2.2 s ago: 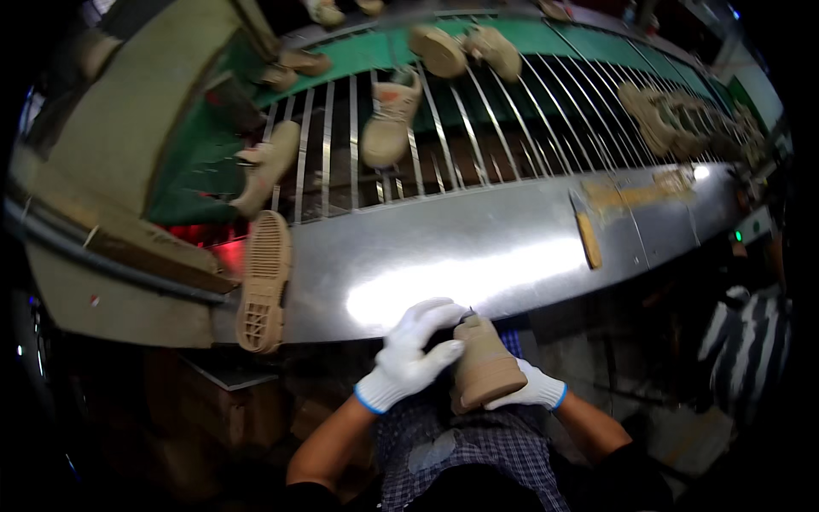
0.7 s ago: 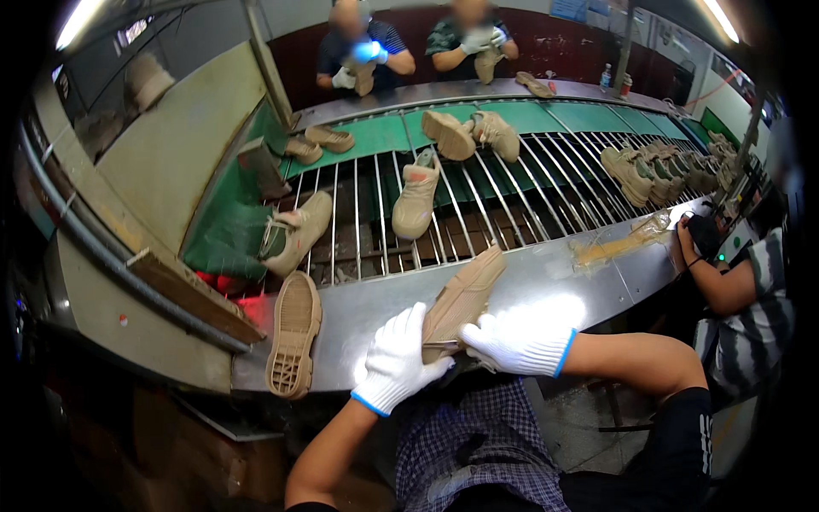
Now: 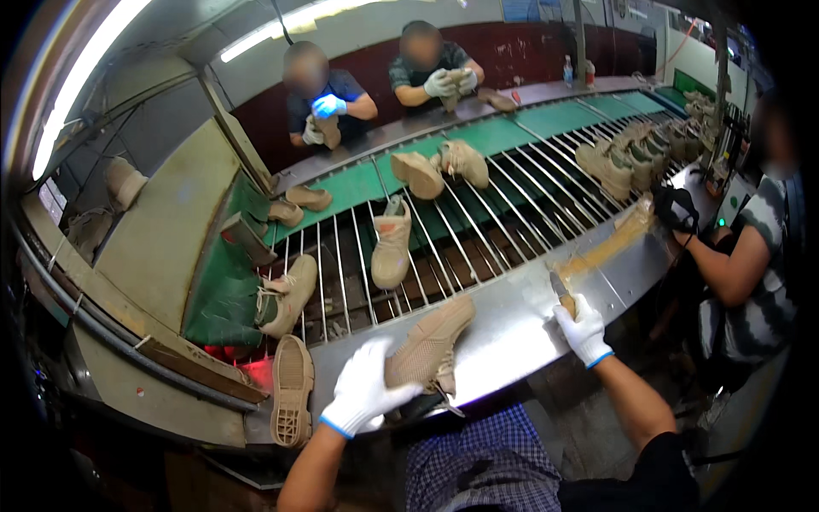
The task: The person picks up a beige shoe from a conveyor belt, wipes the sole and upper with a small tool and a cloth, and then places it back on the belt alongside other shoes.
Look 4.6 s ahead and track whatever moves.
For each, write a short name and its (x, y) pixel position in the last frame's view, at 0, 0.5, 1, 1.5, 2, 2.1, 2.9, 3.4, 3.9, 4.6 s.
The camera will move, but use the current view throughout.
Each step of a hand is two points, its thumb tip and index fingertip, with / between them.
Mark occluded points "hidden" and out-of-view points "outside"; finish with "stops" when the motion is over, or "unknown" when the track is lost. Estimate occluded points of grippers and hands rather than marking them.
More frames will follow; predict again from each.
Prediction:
beige sneaker with attached sole: (429, 348) (442, 334) (432, 375) (400, 371) (402, 375) (398, 380) (422, 365) (424, 390) (416, 371) (411, 371)
small knife with wooden handle: (564, 297) (535, 309) (494, 351) (467, 354) (531, 322) (544, 320) (542, 303) stops
left hand: (417, 386)/(389, 333) (448, 338)/(424, 286) (410, 402)/(380, 357) (463, 366)/(428, 312) (448, 428)/(442, 384) (444, 441)/(441, 405) (474, 406)/(459, 369) (455, 430)/(467, 410) (457, 421)/(459, 385) (456, 420)/(456, 385)
right hand: (554, 309)/(564, 300) (536, 323)/(543, 310) (493, 371)/(495, 353) (464, 364)/(463, 372) (530, 335)/(537, 317) (500, 342)/(506, 319) (461, 348)/(476, 336) (454, 367)/(460, 367) (421, 350)/(435, 343) (391, 348)/(419, 337)

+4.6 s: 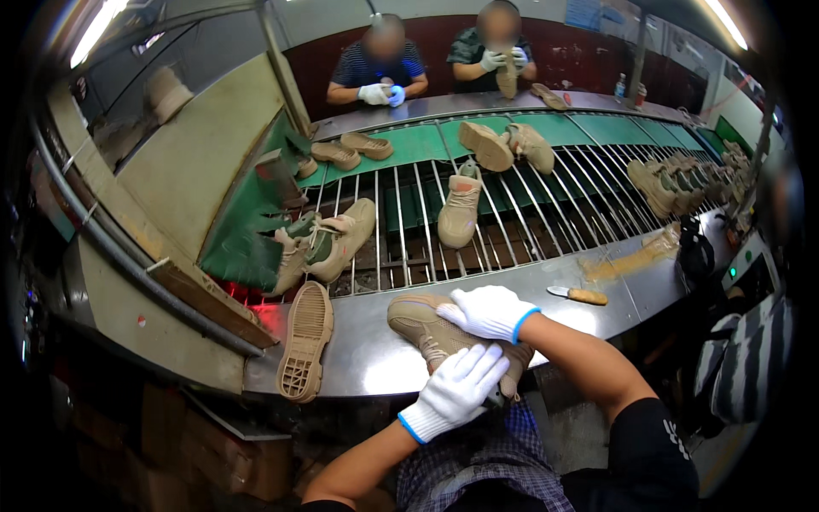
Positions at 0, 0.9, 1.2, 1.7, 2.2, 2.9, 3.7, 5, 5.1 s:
beige sneaker with attached sole: (454, 338) (459, 349) (449, 348) (437, 365) (444, 402) (445, 416) (431, 421) (541, 218) (541, 218)
left hand: (493, 394)/(503, 358) (457, 390)/(447, 342) (419, 381)/(407, 352) (465, 422)/(454, 387) (402, 359)/(385, 338) (450, 346)/(443, 344) (399, 347)/(408, 349) (461, 506)/(475, 497) (460, 504)/(474, 495)
right hand: (438, 311)/(460, 305) (499, 337)/(463, 343) (483, 340)/(453, 347) (477, 362)/(466, 352) (498, 416)/(466, 403) (471, 397)/(467, 375) (451, 416)/(444, 395) (550, 508)/(545, 496) (548, 508)/(545, 497)

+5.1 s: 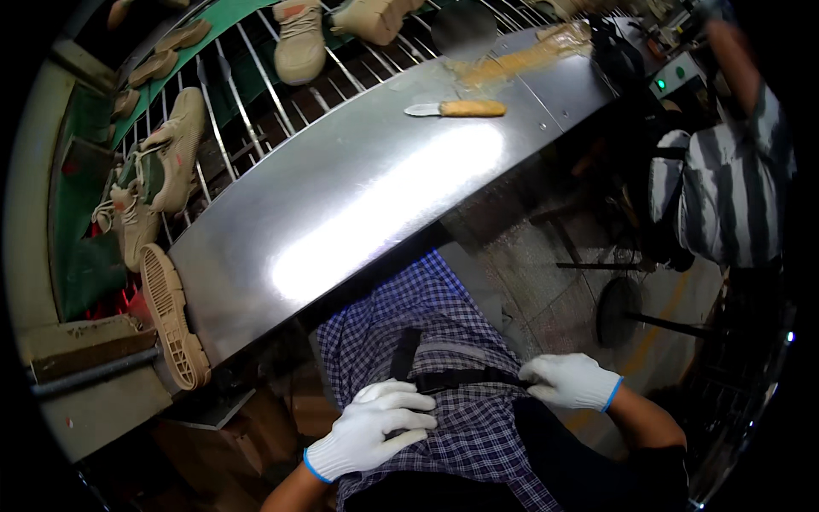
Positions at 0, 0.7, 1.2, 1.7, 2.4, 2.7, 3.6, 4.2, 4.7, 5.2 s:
beige sneaker upper on green last: (298, 38) (298, 38) (298, 38) (298, 38) (298, 38) (298, 38) (298, 38) (298, 38) (298, 38) (368, 17)
left hand: (424, 431)/(434, 416) (454, 390)/(434, 374) (449, 392)/(428, 376) (451, 380)/(438, 355) (448, 374)/(443, 343) (456, 381)/(452, 352) (383, 388)/(367, 353) (374, 358)/(361, 340) (327, 365)/(312, 350) (281, 290)/(260, 279)
right hand: (530, 389)/(521, 373) (501, 374)/(492, 363) (471, 371)/(480, 357) (479, 364)/(480, 353) (480, 366)/(483, 353) (496, 373)/(492, 366) (464, 373)/(451, 356) (416, 373)/(400, 353) (363, 308)/(353, 288) (345, 14)/(374, 1)

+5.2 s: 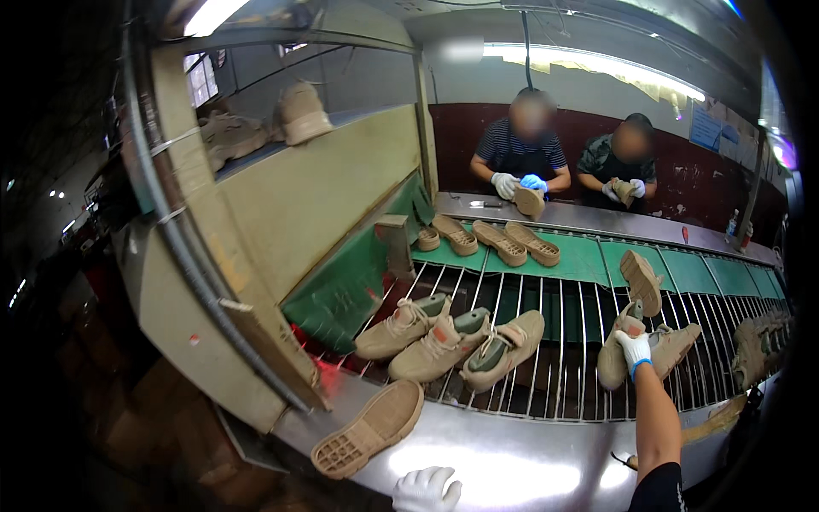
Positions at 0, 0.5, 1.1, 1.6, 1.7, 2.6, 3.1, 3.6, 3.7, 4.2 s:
beige sneaker upper on green last: (619, 348) (596, 349) (520, 470) stops
left hand: (450, 491)/(444, 475) (444, 486)/(437, 470) outside/(429, 503) outside outside outside outside outside outside outside
right hand: (608, 335)/(627, 332) (600, 362)/(606, 339) outside unknown

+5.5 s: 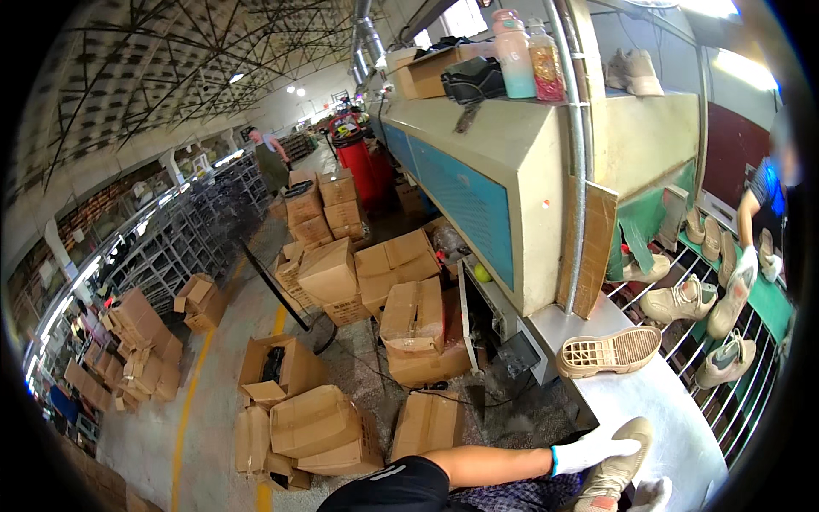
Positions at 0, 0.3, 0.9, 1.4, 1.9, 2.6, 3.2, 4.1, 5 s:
beige sneaker upper on green last: (614, 471) (654, 503) outside outside outside outside outside outside outside
tan rubber shoe sole: (609, 352) (609, 352) (655, 433) outside outside (679, 497) outside outside (628, 496)
left hand: (638, 448)/(638, 431) (674, 399)/(686, 367) (684, 398)/(681, 398) outside/(646, 507) outside/(642, 511) unknown
right hand: (636, 483)/(641, 479) (645, 492)/(655, 487) (640, 506)/(650, 497) outside outside outside outside/(675, 498) outside outside/(653, 493)

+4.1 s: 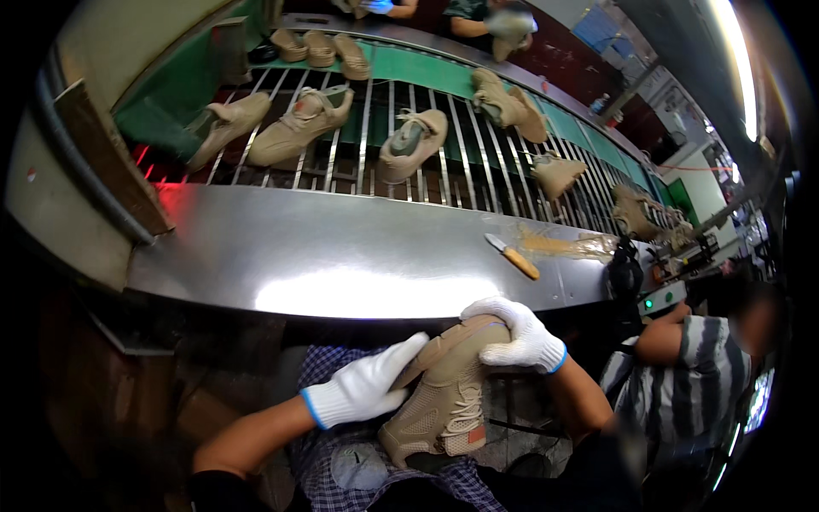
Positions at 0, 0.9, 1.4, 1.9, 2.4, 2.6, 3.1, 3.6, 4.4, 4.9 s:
beige sneaker upper on green last: (443, 399) (429, 381) (392, 385) (390, 383) (394, 383) (391, 380) (394, 378) (398, 391) (392, 358) (403, 361)
tan rubber shoe sole: (429, 356) (395, 331) (401, 339) (414, 343) (424, 360) (409, 342) (431, 377) (435, 393) (392, 399) (396, 430)
left hand: (406, 387)/(421, 330) (405, 405)/(378, 319) (381, 288)/(387, 293) (390, 279)/(391, 289) (408, 280)/(390, 292) (400, 276)/(393, 289) (363, 254)/(382, 272) (371, 287)/(371, 262) (397, 301)/(407, 329) (412, 317)/(413, 319)
right hand: (475, 361)/(465, 313) (451, 320)/(421, 295) (403, 380)/(433, 329) (424, 320)/(424, 292) (419, 370)/(423, 318) (418, 393)/(420, 333) (381, 337)/(392, 268) (385, 357)/(401, 301) (391, 423)/(402, 363) (402, 451)/(411, 421)

